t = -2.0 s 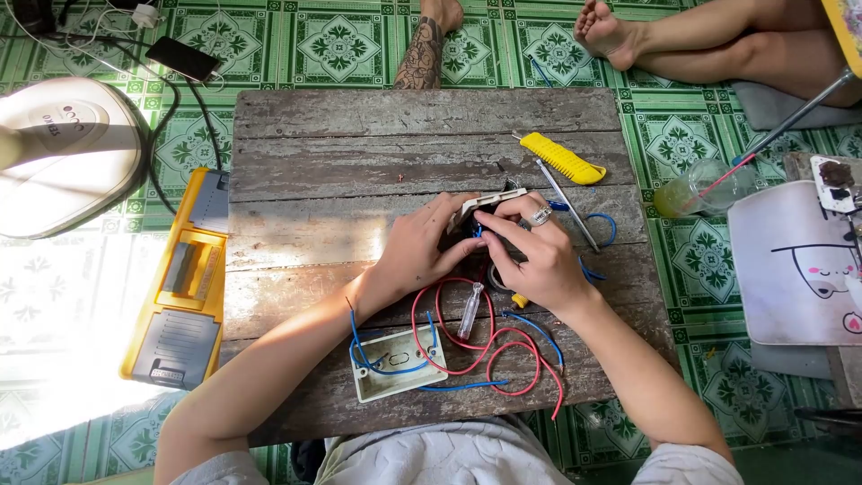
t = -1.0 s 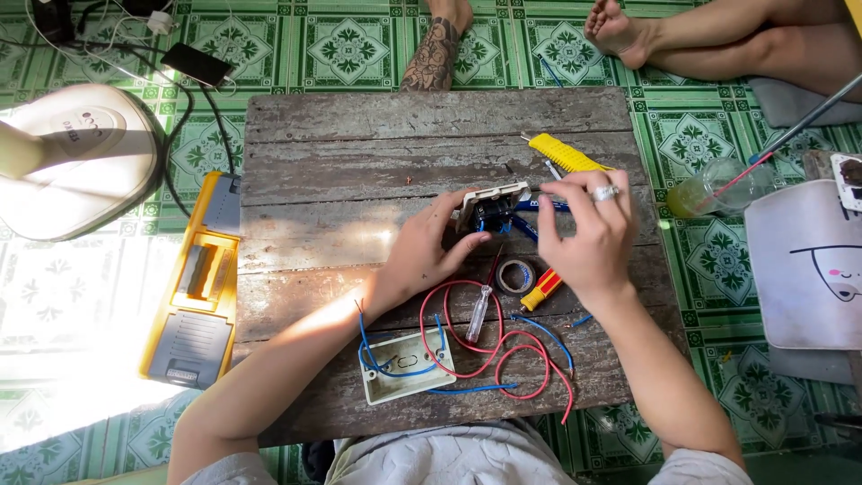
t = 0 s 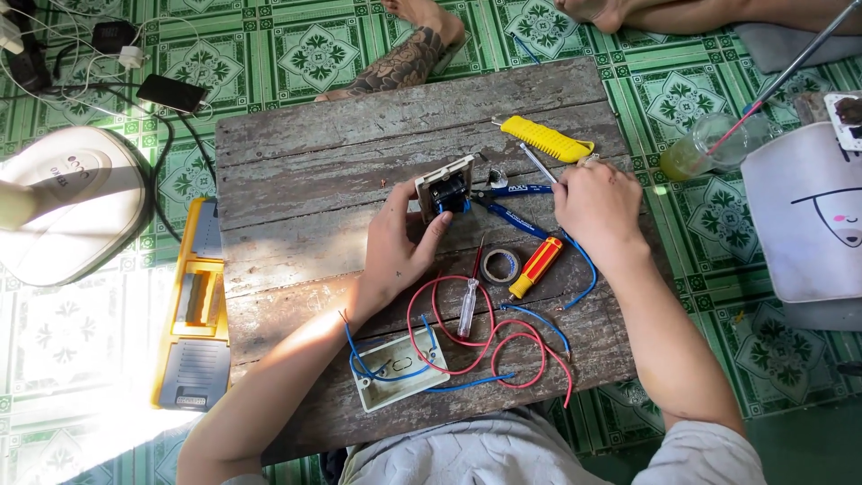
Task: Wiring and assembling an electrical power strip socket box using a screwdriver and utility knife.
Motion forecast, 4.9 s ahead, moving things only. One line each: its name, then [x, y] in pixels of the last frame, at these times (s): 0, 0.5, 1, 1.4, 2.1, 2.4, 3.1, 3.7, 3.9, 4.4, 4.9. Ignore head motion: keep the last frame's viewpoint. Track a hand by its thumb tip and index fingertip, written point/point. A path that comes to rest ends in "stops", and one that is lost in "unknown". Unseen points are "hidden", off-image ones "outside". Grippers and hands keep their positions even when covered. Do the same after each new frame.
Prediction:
white socket faceplate with black back: [444, 187] [448, 187] [451, 195] [450, 195] [468, 203] [453, 216] stops
silver metal screwdriver shaft: [541, 166] [552, 175] [637, 128] [542, 182] [527, 185] [438, 167] [412, 197] [409, 198] [416, 189] [411, 192] [424, 170]
left hand: [448, 214]/[429, 179] [452, 217]/[432, 180] [448, 222]/[430, 185] [452, 222]/[433, 178] [460, 233]/[442, 186] [457, 235]/[433, 185] [455, 236]/[450, 195] stops
right hand: [563, 189]/[566, 193] [569, 196]/[577, 192] [611, 128]/[613, 125] [547, 152]/[546, 163] [540, 180]/[519, 182] [455, 167]/[439, 152] [451, 190]/[424, 170] [441, 192]/[431, 187] [440, 190]/[435, 190] [443, 192]/[432, 188] [449, 178]/[442, 179]

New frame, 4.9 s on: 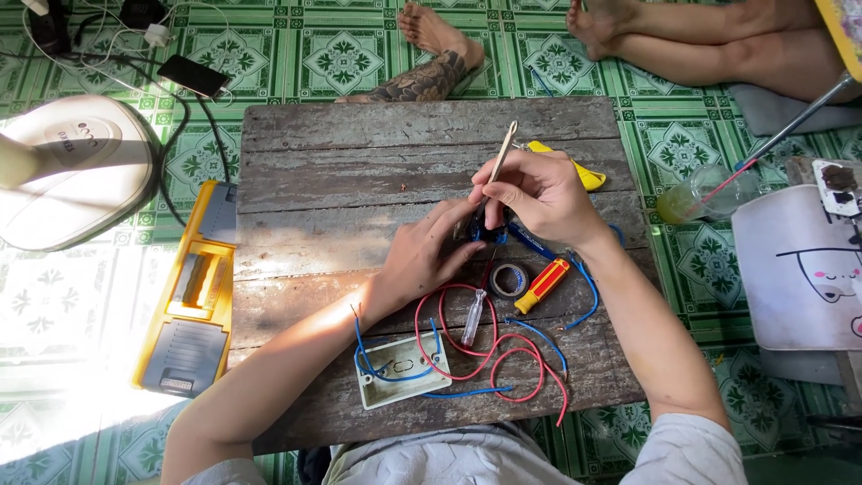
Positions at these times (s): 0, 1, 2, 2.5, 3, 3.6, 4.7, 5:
silver metal screwdriver shaft: [498, 164] [484, 190] [486, 178] [487, 179] [480, 181] [487, 181] [488, 167] [493, 160]
right hand: [486, 185]/[479, 185] [467, 205]/[467, 198] [485, 184]/[461, 183] [473, 199]/[473, 195] [473, 196]/[471, 194] [471, 199]/[476, 196] [484, 182]/[474, 181] [483, 179]/[480, 179]

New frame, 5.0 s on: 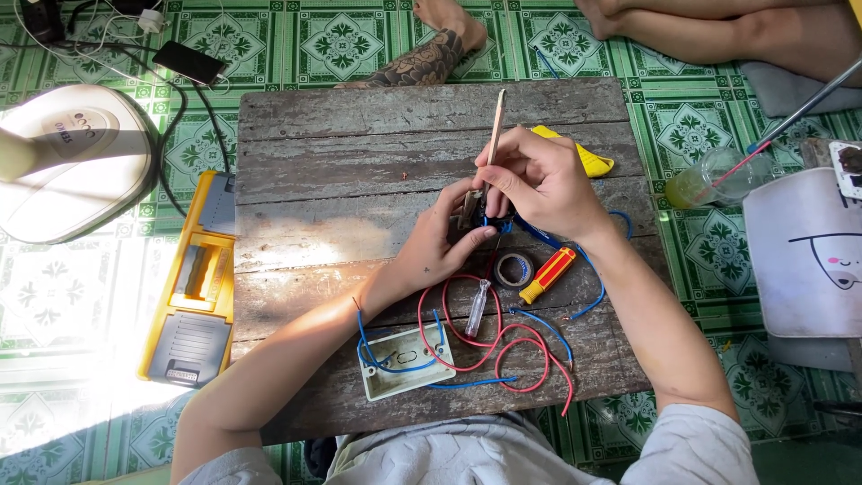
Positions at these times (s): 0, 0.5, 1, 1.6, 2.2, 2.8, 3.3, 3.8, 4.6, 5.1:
silver metal screwdriver shaft: [493, 145] [488, 154] [486, 156] [493, 148] [500, 172] [497, 177] [497, 161] [494, 167] [491, 171] [485, 172]
right hand: [483, 166]/[480, 165] [482, 170]/[472, 173] [478, 174]/[473, 167] [477, 175]/[505, 91] [500, 171]/[517, 124] [482, 176]/[483, 168] [493, 162]/[481, 153] [482, 173]/[481, 162] [474, 186]/[483, 181] [473, 188]/[477, 188]

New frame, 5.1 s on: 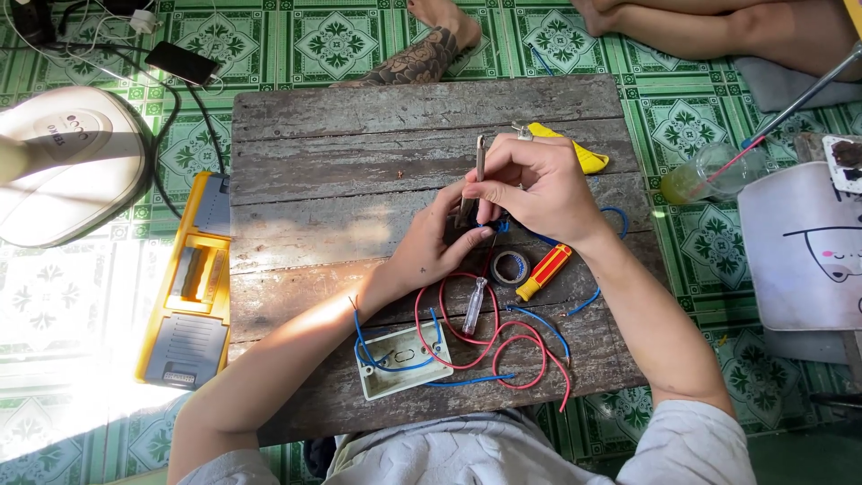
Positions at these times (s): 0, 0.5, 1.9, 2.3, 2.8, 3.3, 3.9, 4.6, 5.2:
white socket faceplate with black back: [471, 214] hidden [484, 212] [481, 213] [475, 216] [469, 215] [470, 211] [501, 200] [490, 194]
silver metal screwdriver shaft: [480, 168] [473, 164] [480, 155] [487, 161] [483, 177] [473, 174] [477, 158] [650, 397] [580, 303]
right hand: [468, 184]/[472, 185] [462, 176]/[474, 173] [465, 185]/[482, 176] [479, 177]/[477, 177] [474, 185]/[482, 191] [464, 183]/[478, 192] [468, 172]/[477, 180] [598, 455]/[594, 476] [610, 183]/[569, 156]

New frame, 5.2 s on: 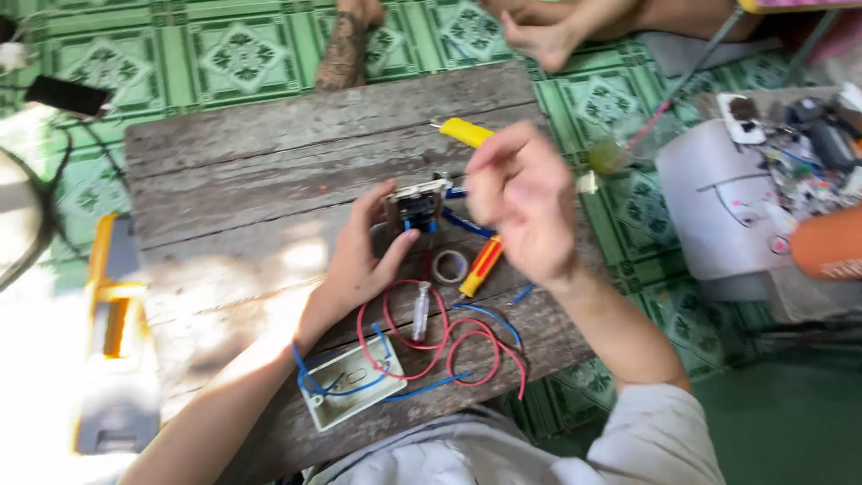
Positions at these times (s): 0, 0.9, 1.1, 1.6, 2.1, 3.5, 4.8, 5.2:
silver metal screwdriver shaft: [511, 305] [460, 237] [457, 245] [455, 235] [456, 242] [464, 245] [462, 260] [468, 261]
left hand: [412, 234]/[390, 184] [392, 217]/[388, 212] [391, 215]/[387, 210] [413, 240]/[392, 194] [394, 223]/[405, 213] [402, 224]/[398, 220] [399, 233]/[406, 239] [392, 242]/[406, 243]
right hand: [514, 186]/[475, 162] [440, 221]/[443, 213] [435, 225]/[441, 216] [430, 221]/[442, 227] [431, 223]/[443, 229] [439, 215]/[451, 217] [432, 231]/[446, 228] [429, 240]/[443, 238]

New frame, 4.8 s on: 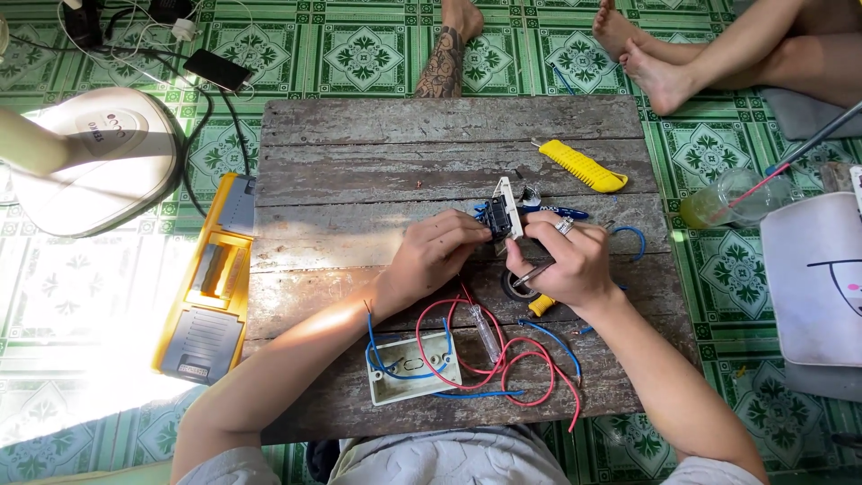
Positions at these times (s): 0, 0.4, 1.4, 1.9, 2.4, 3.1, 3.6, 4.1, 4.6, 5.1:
white socket faceplate with black back: [502, 216] [498, 220] [471, 195] stops
low weathered wooden table: [458, 253] [458, 253] [458, 253] [458, 253] [458, 253] [456, 258] [466, 239] [469, 239] [460, 239] [475, 247]
left hand: [482, 230]/[488, 237] [475, 237]/[487, 241] [312, 476]/[444, 435] outside [268, 275]/[258, 241] [271, 245]/[258, 231] [286, 198]/[257, 194] [291, 213]/[261, 208] [273, 237]/[262, 223] [280, 249]/[280, 237]
right hand: [512, 236]/[526, 236] [507, 244]/[521, 245] [514, 218]/[522, 224] [512, 222]/[524, 233] [625, 208]/[636, 219] [639, 227]/[639, 217] [675, 216]/[668, 204] [645, 220]/[642, 208] [648, 245]/[637, 227] [657, 248]/[650, 229]

